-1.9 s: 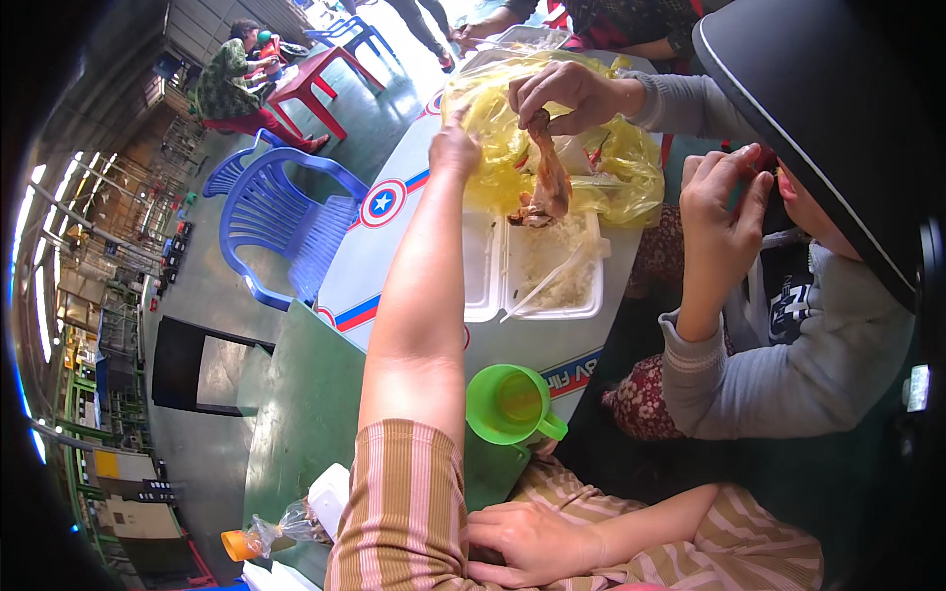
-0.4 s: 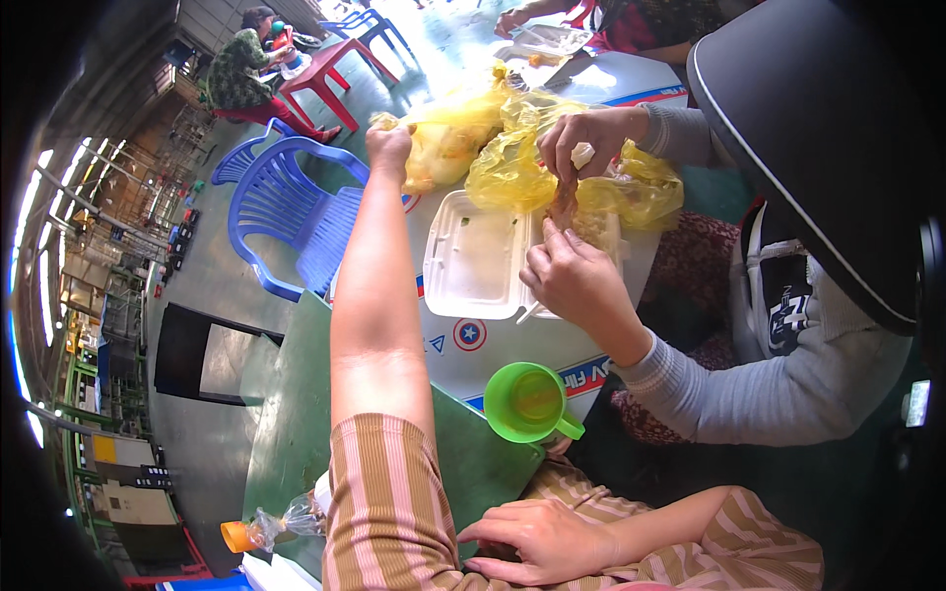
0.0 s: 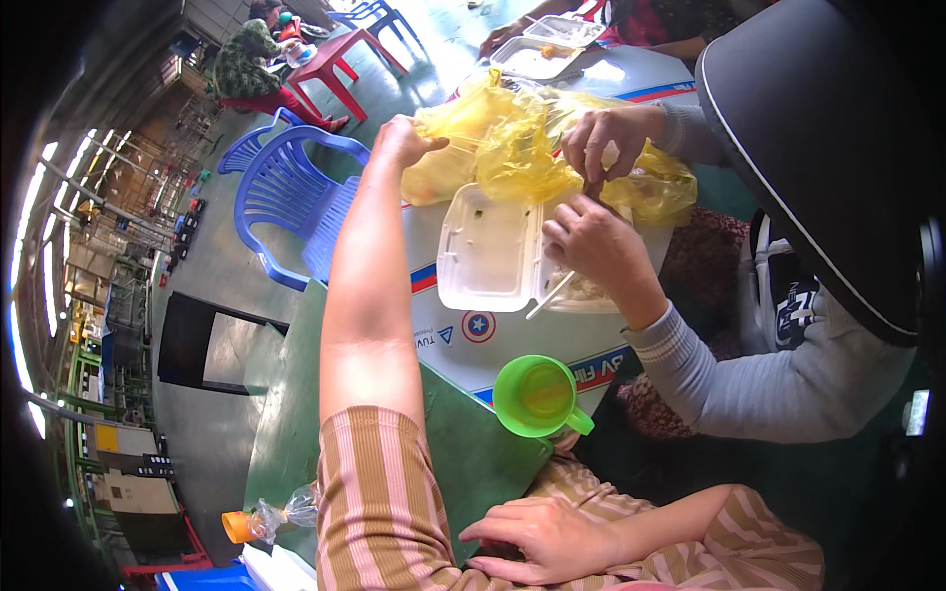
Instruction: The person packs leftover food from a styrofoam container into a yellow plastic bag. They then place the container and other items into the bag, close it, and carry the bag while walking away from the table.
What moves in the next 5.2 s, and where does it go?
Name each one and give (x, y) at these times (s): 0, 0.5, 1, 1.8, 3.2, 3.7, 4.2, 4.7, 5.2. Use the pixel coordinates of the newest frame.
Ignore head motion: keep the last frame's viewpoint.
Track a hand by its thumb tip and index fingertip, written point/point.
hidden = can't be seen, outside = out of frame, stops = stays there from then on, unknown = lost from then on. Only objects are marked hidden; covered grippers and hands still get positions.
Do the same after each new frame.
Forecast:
large yellow plastic bag: (451, 145) (443, 145) (415, 135) (249, 352) (326, 433) (312, 436) (354, 462) (307, 483) (299, 465)
white bag of rice: hidden hidden hidden hidden (327, 398) (240, 437) (341, 255) (365, 305) (365, 305)
left hand: (446, 145)/(424, 130) (428, 146)/(409, 126) (361, 107)/(366, 86) (189, 319)/(188, 299) (320, 418)/(303, 386) (196, 425)/(195, 424) (314, 230)/(318, 222) (308, 394)/(310, 392) (357, 383)/(335, 352)
right hand: (486, 565)/(480, 541) (480, 564)/(475, 540) (476, 558)/(475, 536) (282, 304)/(330, 264) (301, 430)/(296, 407) (338, 363)/(335, 345) (374, 472)/(381, 462) (361, 461)/(340, 414) (403, 468)/(343, 430)

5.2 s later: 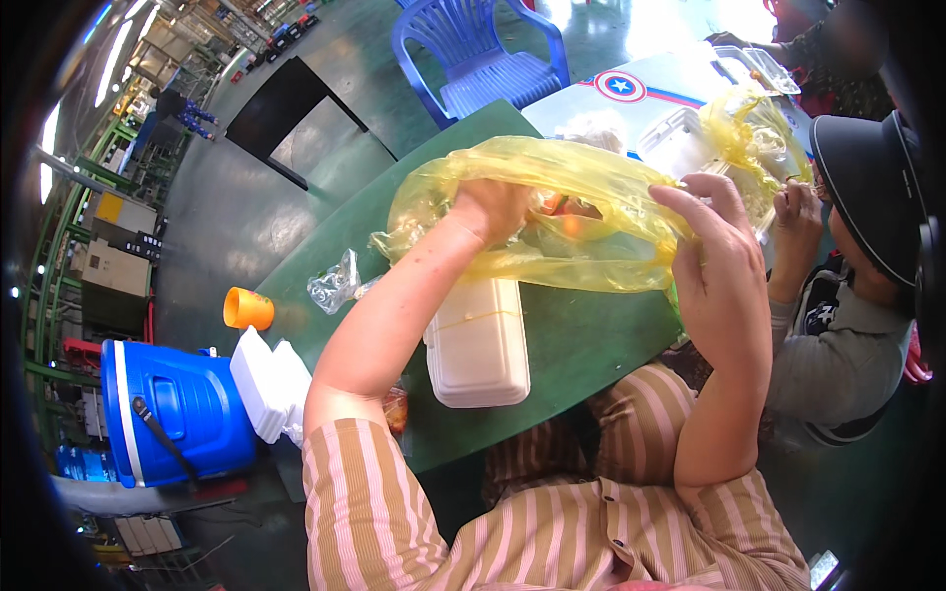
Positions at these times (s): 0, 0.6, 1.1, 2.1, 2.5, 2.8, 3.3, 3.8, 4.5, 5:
large yellow plastic bag: (540, 214) (549, 231) (556, 226) (569, 253) (587, 245) (562, 244) (568, 233) (538, 246) (508, 256) (523, 276)
orange sauce packet: hidden (578, 229) (606, 207) (632, 187) hidden hidden hidden hidden (625, 190) (625, 190)
orange sauce packet: hidden hidden hidden hidden hidden hidden (494, 190) (487, 196) (522, 125) (620, 202)
left hand: (532, 199)/(529, 163) (531, 308)/(554, 298) (578, 228)/(571, 202) (630, 161)/(622, 142) (517, 233)/(516, 221) (494, 220)/(490, 209) (476, 185)/(469, 179) (476, 203)/(466, 189) (486, 105)/(491, 95) (616, 180)/(617, 175)
right hand: (692, 250)/(670, 194) (693, 277)/(675, 176) (681, 271)/(667, 172) (616, 321)/(593, 281) (670, 288)/(660, 196) (668, 264)/(667, 177) (660, 252)/(668, 164) (636, 261)/(629, 180) (580, 289)/(556, 269) (583, 317)/(561, 303)

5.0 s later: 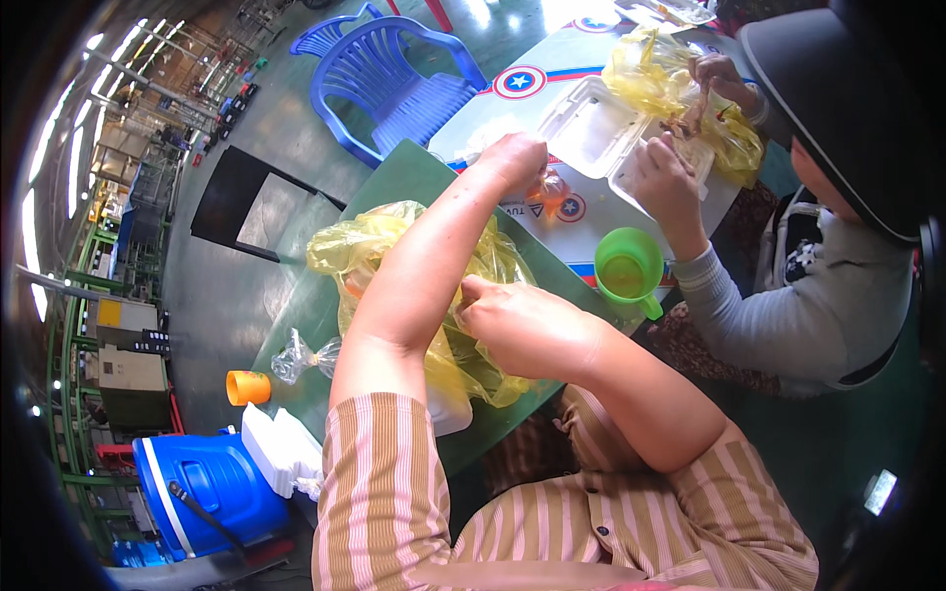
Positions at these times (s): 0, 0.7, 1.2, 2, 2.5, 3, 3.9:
large yellow plastic bag: (436, 310) (409, 293) (442, 291) (446, 309) (435, 292) (438, 284) (414, 288)
red chili pepper: hidden hidden (402, 265) (576, 217) hidden hidden hidden
red chili pepper: (462, 261) (462, 261) hidden hidden (474, 348) (392, 190) hidden
small bag of pickled vegetables: (466, 312) (466, 312) (466, 312) (466, 312) (466, 312) (466, 312) (487, 317)
left hand: (534, 178)/(535, 173) (454, 262)/(451, 254) (405, 274)/(401, 265) (568, 200)/(593, 188) (461, 333)/(458, 332) (400, 197)/(403, 181) (490, 327)/(491, 287)
right hand: (503, 335)/(482, 326) (522, 269)/(474, 196) (522, 291)/(489, 259) (531, 315)/(523, 309) (557, 287)/(540, 267) (539, 264)/(503, 212) (523, 278)/(489, 212)

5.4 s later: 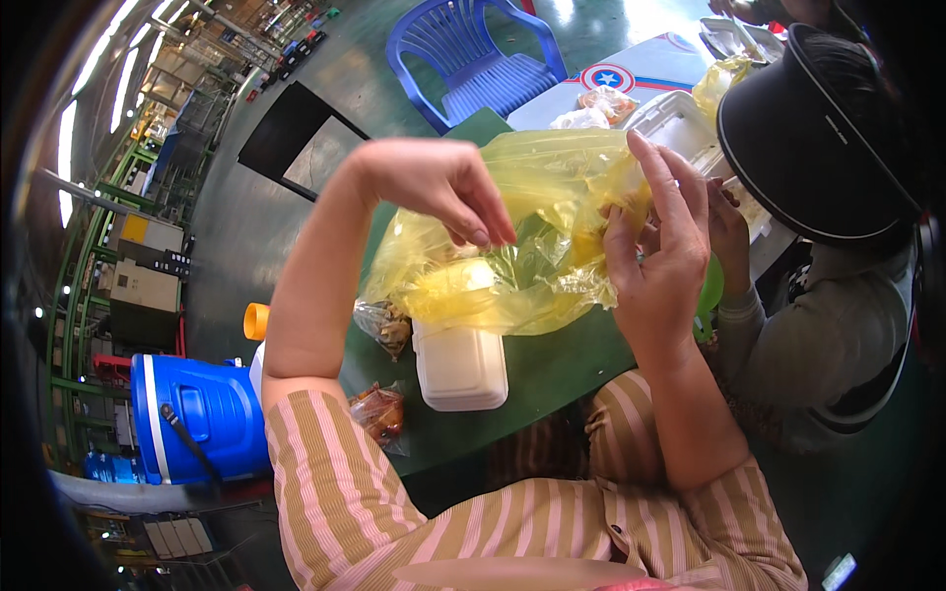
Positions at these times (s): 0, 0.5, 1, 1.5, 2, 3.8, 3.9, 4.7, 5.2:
large yellow plastic bag: (510, 233) (477, 246) (494, 239) (514, 270) (526, 264) (512, 261) (504, 265) (465, 218) (483, 205)
small bag of pickled vegetables: hidden (460, 235) (429, 193) (574, 85) (569, 105) (569, 105) (569, 105) hidden hidden
clear bag of brown food: (384, 325) (384, 325) (384, 325) (384, 325) (384, 325) (384, 325) (384, 325) (373, 243) (434, 208)
left hand: (479, 242)/(505, 236) (471, 255)/(457, 219) (404, 213)/(411, 159) (572, 84)/(562, 65) (560, 86)/(555, 61) (614, 180)/(625, 161) (603, 165)/(609, 143) (366, 211)/(368, 205) (449, 327)/(425, 335)
right hand: (626, 219)/(637, 139) (574, 254)/(567, 172) (594, 232)/(590, 163) (570, 294)/(551, 256) (585, 303)/(559, 253) (579, 291)/(573, 243) (581, 285)/(578, 229) (556, 157)/(532, 60) (586, 129)/(577, 46)

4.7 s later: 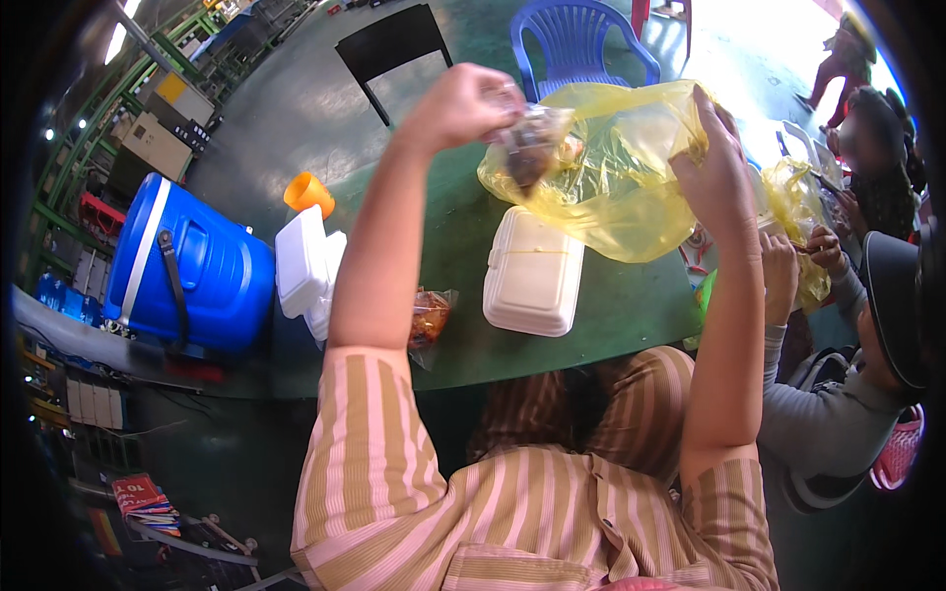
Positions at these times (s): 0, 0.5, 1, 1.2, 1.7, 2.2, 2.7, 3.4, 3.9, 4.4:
large yellow plastic bag: (603, 165) (607, 167) (612, 173) (629, 187) (615, 181) (609, 166) (559, 173) (565, 246) (565, 222) (549, 201)
clear bag of brown food: (534, 145) (562, 152) (562, 152) hidden hidden hidden hidden hidden hidden hidden
closed foam box with rubber band: (534, 270) (537, 270) (507, 272) (546, 196) (626, 178) (566, 279) stops
clear bag of roast chicken: (427, 318) (427, 318) (427, 318) (427, 318) (427, 318) (427, 318) (427, 318) (378, 340) (583, 194) (557, 216)
left hand: (514, 124)/(516, 121) (521, 258)/(484, 262) (470, 245)/(492, 227) (526, 155)/(549, 165) (615, 180)/(598, 190) (471, 156)/(447, 119) (372, 118)/(378, 117) (336, 323)/(352, 303) (553, 174)/(554, 160) (627, 351)/(648, 338)
right hand: (690, 155)/(701, 90) (707, 149)/(722, 96) (710, 183)/(715, 117) (687, 195)/(692, 112) (720, 190)/(730, 120) (749, 130)/(744, 86) (748, 103)/(749, 61) (746, 233)/(731, 192) (710, 210)/(693, 129) (684, 148)/(685, 82)

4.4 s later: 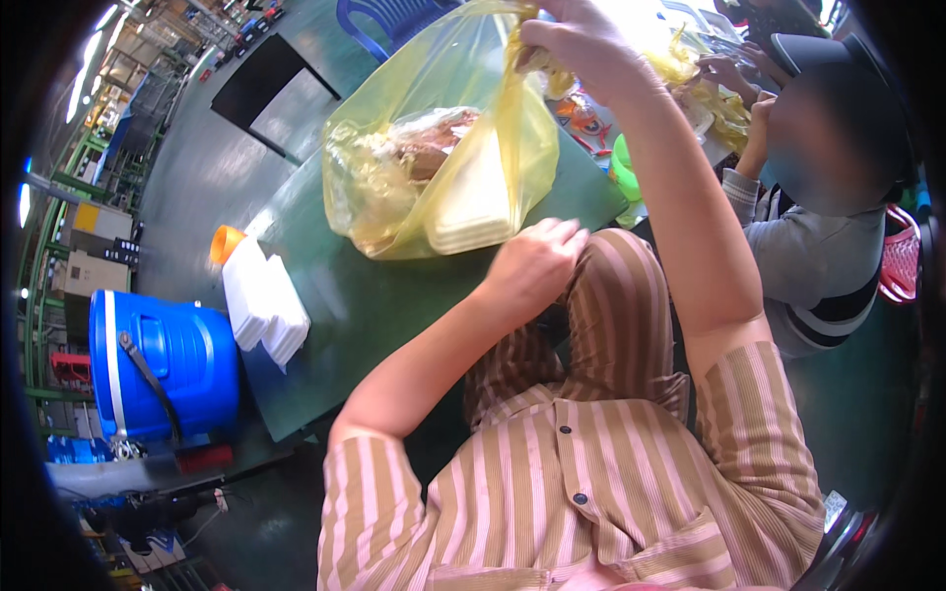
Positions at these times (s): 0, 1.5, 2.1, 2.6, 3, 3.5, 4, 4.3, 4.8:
large yellow plastic bag: (439, 148) (436, 171) (460, 183) (469, 178) (476, 184) stops
stack of white foam containers: (265, 301) (265, 293) (268, 309) (274, 320) (285, 331) (276, 329) (276, 327) (283, 330) (281, 339)
left hand: (562, 249)/(578, 230) (228, 295)/(254, 297) (233, 318)/(254, 310) (240, 335)/(257, 328) (261, 354)/(275, 352) (247, 340)/(268, 340) (242, 326)/(265, 330) (254, 336)/(268, 327) (250, 347)/(273, 340)
right hand: (516, 35)/outside (521, 102)/(530, 15) (588, 157)/(600, 63) (617, 170)/(640, 98) (693, 349)/(711, 315) (653, 566)/(689, 553) outside outside outside

